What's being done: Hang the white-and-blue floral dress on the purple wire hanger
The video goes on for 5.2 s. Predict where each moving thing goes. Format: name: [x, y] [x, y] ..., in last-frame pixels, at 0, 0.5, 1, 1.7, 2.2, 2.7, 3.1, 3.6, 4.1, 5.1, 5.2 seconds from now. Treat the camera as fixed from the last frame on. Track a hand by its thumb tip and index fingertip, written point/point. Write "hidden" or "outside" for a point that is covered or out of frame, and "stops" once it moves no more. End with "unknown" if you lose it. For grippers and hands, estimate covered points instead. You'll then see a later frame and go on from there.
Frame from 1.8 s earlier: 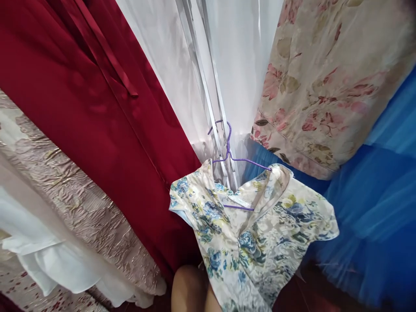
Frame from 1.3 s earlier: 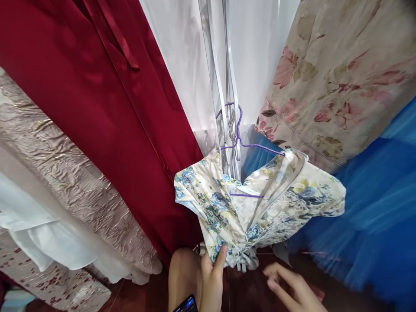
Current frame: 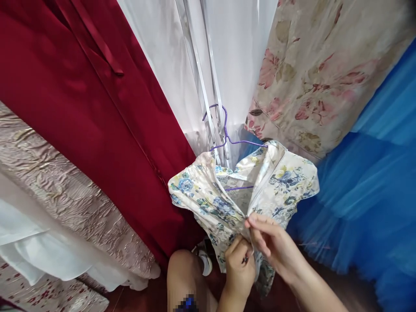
white-and-blue floral dress: [242, 212] [234, 205] [235, 202] [235, 195] [248, 195] [266, 200] [270, 213] [269, 276] [282, 286] [249, 251] [242, 246]
left hand: [247, 249]/[252, 262] [240, 250]/[245, 254] [249, 228]/[250, 224] [203, 150]/[206, 156] [176, 192]/[176, 186] [229, 203]/[233, 212] [263, 229]/[270, 240] [253, 253]/[262, 239] unknown
right hand: [247, 216]/[247, 226] [236, 162]/[236, 168] [243, 163]/[240, 172] [243, 183]/[249, 194] [244, 209]/[247, 220] [271, 213]/[270, 221] [274, 218]/[274, 231] [274, 230]/[246, 237] [314, 254]/[265, 259] [263, 183]/[251, 173] [251, 181]/[243, 169]

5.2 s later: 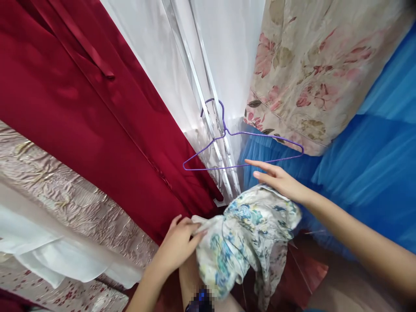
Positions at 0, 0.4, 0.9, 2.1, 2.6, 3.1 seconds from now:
white-and-blue floral dress: [250, 238] [229, 213] [220, 208] [247, 214] [260, 214] [248, 209]
purple wire hanger: [230, 144] [230, 144] [230, 149] [231, 144] [226, 147] [221, 145]
left hand: [207, 234]/[204, 237] [181, 190]/[181, 184] [189, 170]/[192, 169] [195, 164]/[193, 161] [189, 166]/[191, 167] [188, 165]/[190, 163]
right hand: [255, 175]/[246, 163] [244, 182]/[237, 166] [242, 189]/[235, 178] unknown

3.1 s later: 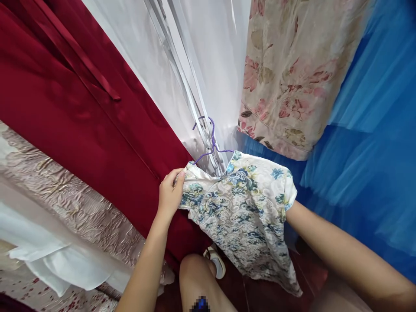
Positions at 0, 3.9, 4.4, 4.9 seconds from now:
white-and-blue floral dress: [240, 212] [204, 221] [223, 222] [222, 220]
purple wire hanger: [214, 154] [216, 148] [217, 157] [206, 157]
right hand: [245, 179]/[240, 173] [242, 161]/[247, 147] [261, 174]/[245, 148] [230, 190]/[206, 174]

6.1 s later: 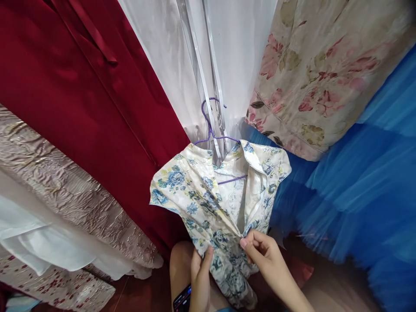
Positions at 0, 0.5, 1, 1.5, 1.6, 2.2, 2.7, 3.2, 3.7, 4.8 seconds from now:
white-and-blue floral dress: [224, 217] [224, 206] [223, 202] [221, 204] [221, 205] [220, 204] [222, 199] [221, 199] [217, 195] [223, 190]
left hand: [209, 246]/[203, 235] [236, 249]/[235, 242] [236, 249]/[235, 258] [235, 250]/[236, 256] [235, 251]/[236, 255] [235, 248]/[235, 254] [237, 245]/[239, 248] [238, 244]/[239, 247] [218, 209]/[219, 203] [161, 150]/[167, 154]
right hand: [242, 240]/[250, 256] [236, 245]/[245, 264] [234, 239]/[241, 258] [229, 225]/[236, 244] [229, 221]/[236, 240] [225, 195]/[224, 207] [221, 171]/[222, 185] [220, 161]/[220, 175] [222, 162]/[222, 174] [226, 187]/[227, 196]

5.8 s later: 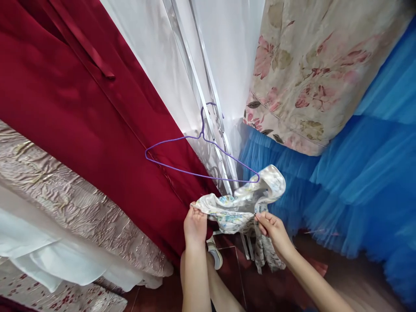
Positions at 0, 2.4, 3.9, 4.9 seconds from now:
white-and-blue floral dress: [247, 211] [294, 246] [244, 202] [238, 201]
purple wire hanger: [203, 152] [203, 152] [203, 152] [213, 147]
left hand: [195, 204]/[195, 204] [230, 260]/[228, 266] [195, 219]/[194, 224] [181, 162]/[182, 157]
right hand: [257, 213]/[258, 224] [343, 213]/[347, 217] [240, 144]/[241, 152] [265, 148]/[251, 148]

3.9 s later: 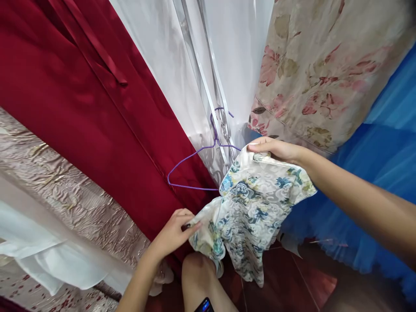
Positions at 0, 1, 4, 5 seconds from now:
white-and-blue floral dress: [250, 208] [244, 207] hidden [238, 217]
purple wire hanger: [216, 159] [221, 152] [235, 149] [235, 149]
left hand: [199, 224]/[198, 229] [187, 166]/[188, 161] unknown
right hand: [247, 149]/[249, 158] [272, 153]/[258, 153] [278, 250]/[268, 245] [255, 220]/[259, 229]

